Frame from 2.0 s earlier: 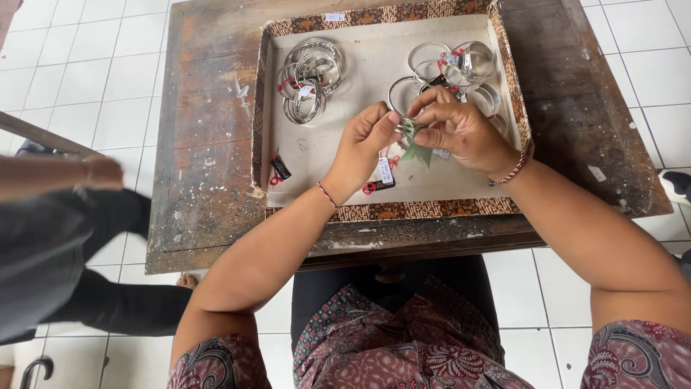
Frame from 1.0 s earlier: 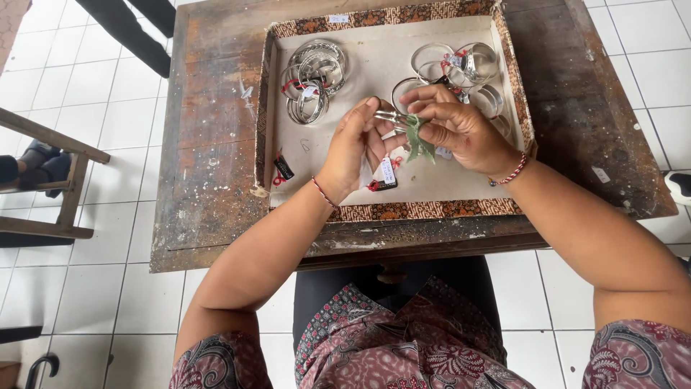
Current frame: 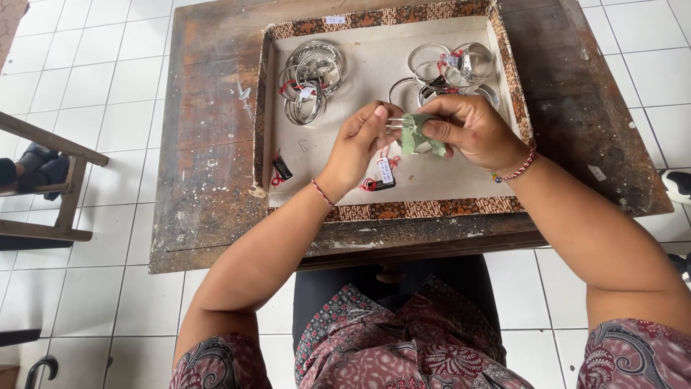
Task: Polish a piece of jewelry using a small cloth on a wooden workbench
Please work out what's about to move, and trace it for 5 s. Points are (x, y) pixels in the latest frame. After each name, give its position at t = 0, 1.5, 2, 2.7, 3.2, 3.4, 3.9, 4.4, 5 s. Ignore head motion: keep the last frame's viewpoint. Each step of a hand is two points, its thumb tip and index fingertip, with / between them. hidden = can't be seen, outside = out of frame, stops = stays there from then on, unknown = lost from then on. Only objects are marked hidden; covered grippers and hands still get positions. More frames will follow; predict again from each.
silver multi-band bangle with tags: (404, 132) (402, 141) (402, 134) (398, 136) (390, 128) (400, 135) (397, 135) (392, 130) (403, 137)
left hand: (381, 110)/(398, 123) (393, 116)/(395, 137) (387, 113)/(391, 131) (387, 113)/(394, 123) (375, 102)/(385, 114) (388, 113)/(385, 132) (387, 109)/(381, 132) (382, 103)/(391, 120) (401, 119)/(388, 141)
right hand: (417, 128)/(412, 126) (416, 134)/(409, 135) (419, 129)/(421, 139) (416, 134)/(421, 144) (414, 128)/(416, 137) (411, 133)/(417, 141) (411, 134)/(420, 144) (417, 128)/(421, 139) (409, 137)/(419, 145)

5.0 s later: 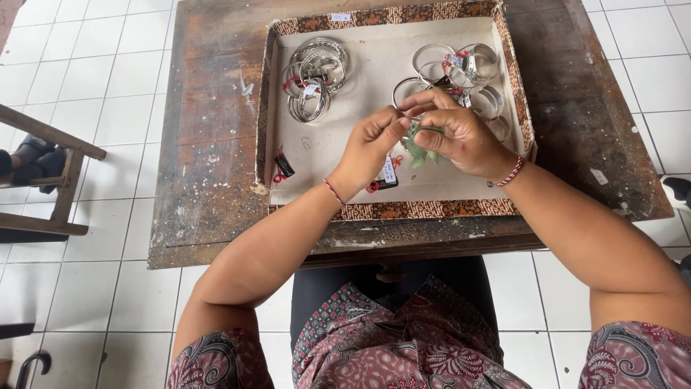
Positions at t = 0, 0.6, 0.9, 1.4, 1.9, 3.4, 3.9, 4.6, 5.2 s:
left hand: (406, 119)/(393, 142) (392, 109)/(386, 133) (396, 113)/(390, 138) (406, 117)/(395, 140) (399, 116)/(387, 138) (402, 111)/(416, 129) (391, 107)/(405, 126) (404, 108)/(414, 130) (405, 113)/(398, 142)

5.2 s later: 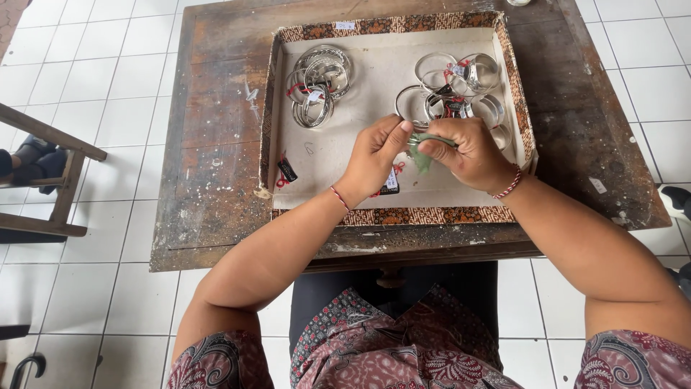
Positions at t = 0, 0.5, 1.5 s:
small green polishing cloth: (423, 151) (418, 132) (411, 147)
silver multi-band bangle with tags: (415, 145) (411, 143) (403, 156)
left hand: (410, 121)/(401, 149) (391, 111)/(389, 136) (404, 116)/(415, 138)
right hand: (421, 137)/(431, 156) (433, 132)/(421, 143) (412, 161)/(425, 149)

